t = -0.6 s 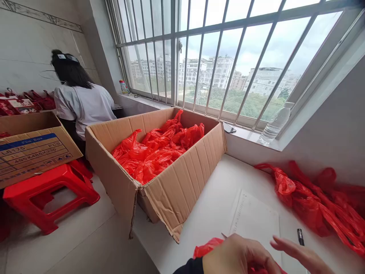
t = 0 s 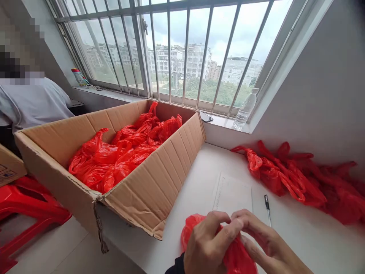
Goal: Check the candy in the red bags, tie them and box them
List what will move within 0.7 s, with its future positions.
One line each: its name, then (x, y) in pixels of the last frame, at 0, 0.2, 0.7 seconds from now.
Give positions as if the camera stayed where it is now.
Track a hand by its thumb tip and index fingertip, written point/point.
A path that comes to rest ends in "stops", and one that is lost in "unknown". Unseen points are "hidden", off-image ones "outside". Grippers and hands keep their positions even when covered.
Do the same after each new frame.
red plastic bag of candy: (222, 247) (236, 257) (242, 256)
left hand: (236, 242)/(244, 229) (228, 236)/(245, 216) (226, 237)/(248, 224)
right hand: (243, 238)/(234, 245) (250, 231)/(239, 231) (256, 224)/(250, 232)

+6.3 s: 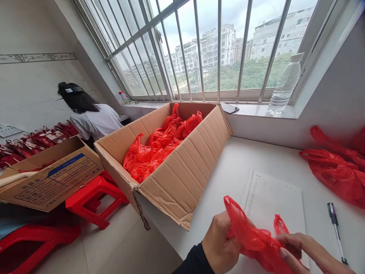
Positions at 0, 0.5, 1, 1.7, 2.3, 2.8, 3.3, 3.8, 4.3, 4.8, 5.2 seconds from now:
red plastic bag of candy: (258, 242) (275, 239) (282, 226) (284, 243) (291, 245) (284, 252) (276, 251) (277, 254) (282, 258) (293, 258) (286, 251)
left hand: (250, 236)/(255, 234) (247, 230)/(252, 216) (243, 205)/(244, 203) (262, 231)/(247, 218) (280, 254)/(257, 247) (255, 228)/(251, 223) (260, 231)/(258, 229) (262, 229)/(259, 224) (262, 226)/(271, 234) (261, 224)/(268, 237) (254, 215)/(263, 223)

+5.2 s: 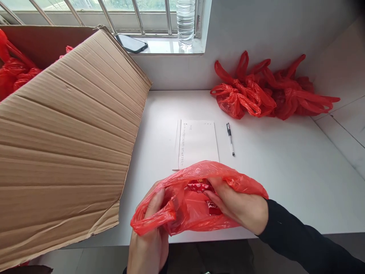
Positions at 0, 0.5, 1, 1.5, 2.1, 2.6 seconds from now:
left hand: (166, 184)/(177, 184) (167, 185)/(177, 181) (169, 183)/(178, 183) (174, 187)/(182, 185) (178, 186)/(184, 195) (176, 186)/(183, 194)

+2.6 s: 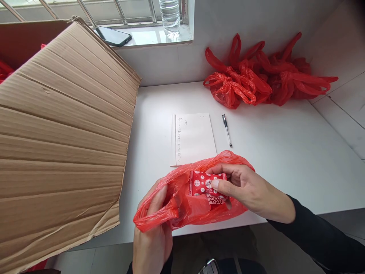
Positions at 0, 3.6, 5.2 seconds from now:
left hand: (170, 183)/(178, 191) (178, 180)/(186, 175) (171, 180)/(178, 170)

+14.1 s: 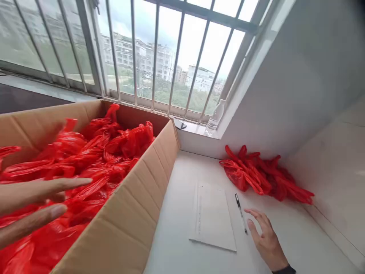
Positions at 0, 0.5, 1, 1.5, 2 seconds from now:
red plastic bag of candy: (241, 175) (243, 172) (247, 202) outside outside
right hand: (253, 222)/(248, 214) (248, 177)/(251, 175) (271, 198)/(268, 199) (265, 264)/(263, 232) (275, 260)/(269, 243)

